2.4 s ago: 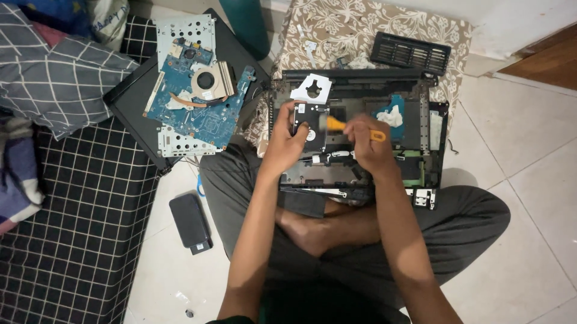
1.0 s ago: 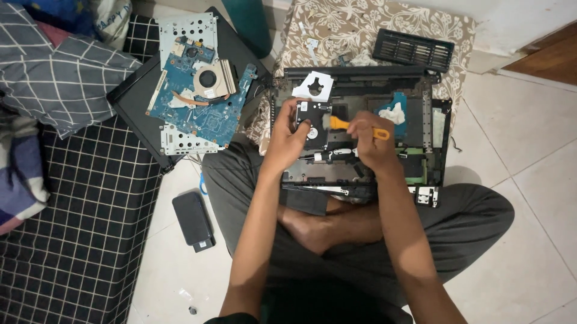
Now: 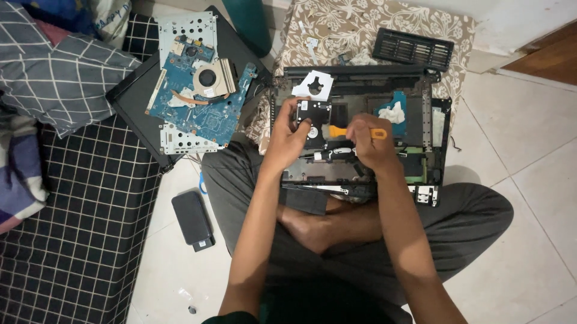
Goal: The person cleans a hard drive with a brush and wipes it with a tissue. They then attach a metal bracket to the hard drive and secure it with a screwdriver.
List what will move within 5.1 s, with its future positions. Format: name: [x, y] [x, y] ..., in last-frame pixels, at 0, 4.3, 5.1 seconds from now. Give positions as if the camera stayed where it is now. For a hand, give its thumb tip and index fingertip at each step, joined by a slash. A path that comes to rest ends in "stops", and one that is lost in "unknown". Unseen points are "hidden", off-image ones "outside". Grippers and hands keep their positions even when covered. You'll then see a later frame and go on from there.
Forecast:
small orange-handled brush: [355, 132] [403, 132] [355, 131]
left hand: [307, 123]/[310, 101] [311, 119]/[314, 100] [302, 116]/[307, 90]
right hand: [358, 119]/[350, 135] [462, 148]/[400, 130] [353, 117]/[345, 129]

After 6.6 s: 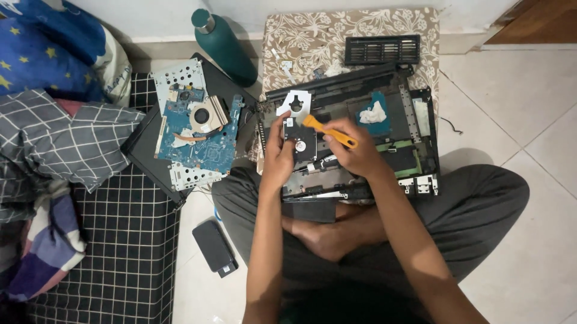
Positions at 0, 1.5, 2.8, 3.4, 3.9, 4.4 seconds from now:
black laptop hard drive: [300, 138] [301, 138] [284, 131] [283, 126] stops
small orange-handled brush: [328, 131] [338, 132] [340, 136] [327, 133] [327, 131] [331, 131]
left hand: [288, 143]/[289, 111] [292, 143]/[289, 111] [279, 139]/[264, 127] [276, 131]/[264, 121] stops
right hand: [329, 138]/[324, 131] [335, 127]/[331, 133] [339, 129]/[330, 131] [325, 140]/[323, 135] [325, 139]/[323, 133] [328, 131]/[327, 130]

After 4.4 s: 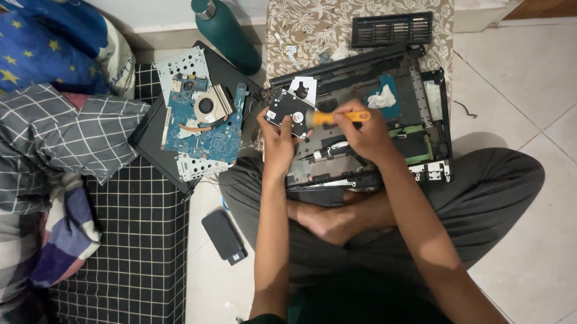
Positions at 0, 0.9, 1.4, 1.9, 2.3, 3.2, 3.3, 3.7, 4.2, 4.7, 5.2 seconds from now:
black laptop hard drive: [290, 113] [290, 113] [290, 113] [290, 114] [291, 113] [305, 124] stops
small orange-handled brush: [339, 117] [344, 112] [334, 123] [343, 113] [347, 114] [349, 113] [348, 110] [348, 112] [350, 112] [351, 112] [354, 109]
left hand: [285, 119]/[273, 108] [289, 134]/[269, 110] [287, 137]/[270, 114] [289, 136]/[272, 110] [291, 126]/[272, 105] [305, 132]/[284, 95] [305, 133]/[285, 96] [303, 133]/[287, 101] [304, 134]/[294, 110] [304, 131]/[299, 105] [303, 130]/[300, 102]
right hand: [336, 117]/[334, 116] [338, 113]/[334, 115] [326, 137]/[327, 126] [335, 117]/[335, 117] [346, 110]/[344, 112] [351, 107]/[345, 112] [351, 106]/[345, 109] [350, 108]/[342, 111] [351, 108]/[345, 111] [354, 109]/[346, 113] [358, 105]/[349, 108]

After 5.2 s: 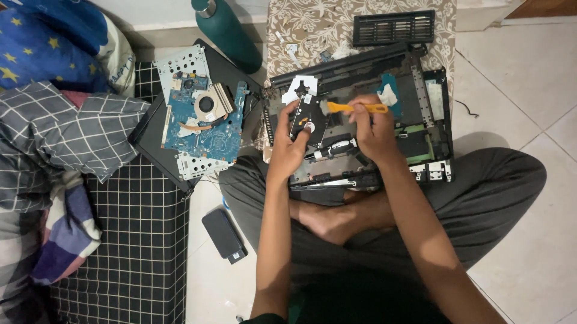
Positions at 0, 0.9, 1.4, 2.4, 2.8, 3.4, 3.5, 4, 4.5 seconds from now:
black laptop hard drive: [308, 120] [307, 119] [308, 116] [304, 115] [304, 113] [305, 113] [305, 113] [305, 115] [312, 131]
small orange-handled brush: [354, 108] [353, 108] [360, 105] [348, 118] [344, 112] [345, 123] [345, 112] [360, 103] [347, 127]
left hand: [304, 129]/[300, 101] [303, 126]/[298, 99] [306, 126]/[295, 108] [304, 125]/[294, 110] [303, 126]/[293, 111] [301, 126]/[290, 107] [301, 126]/[292, 107] [306, 133]/[300, 119] [317, 134]/[314, 139]
right hand: [359, 104]/[349, 107] [357, 106]/[349, 110] [367, 108]/[361, 102] [354, 111]/[344, 114] [349, 112]/[341, 115] [348, 114]/[340, 118] [349, 112]/[341, 115] [363, 107]/[353, 100] [349, 119]/[343, 122]

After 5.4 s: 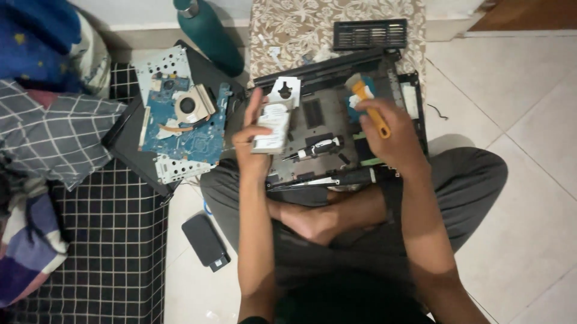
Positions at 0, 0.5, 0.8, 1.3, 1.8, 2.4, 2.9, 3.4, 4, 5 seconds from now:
black laptop hard drive: [272, 127] [232, 162] [238, 191] [251, 213] [248, 212] [309, 140] [319, 145] [321, 141] [316, 145] [270, 165]
small orange-handled brush: [370, 105] [321, 133] [297, 151] [293, 130] [309, 94] stops
crumpled white tissue: [358, 100] [358, 100] [358, 100] [358, 100] [360, 104] [353, 119] [326, 122] [330, 129] [317, 141] [321, 111]
left hand: [280, 130]/[273, 132] [225, 162]/[223, 157] [233, 190]/[239, 178] [236, 213]/[255, 202] [230, 212]/[260, 207] [284, 133]/[316, 122] [295, 119]/[306, 127] [291, 128]/[316, 119] [296, 142]/[331, 134] [272, 163]/[270, 152]
right hand: [364, 112]/[355, 104] [335, 154]/[312, 143] [311, 170]/[291, 161] [292, 188]/[284, 157] [371, 122]/[354, 110] [363, 139]/[352, 122] [330, 148]/[319, 137] [340, 150]/[324, 143] [324, 166]/[314, 156] [338, 138]/[328, 114]

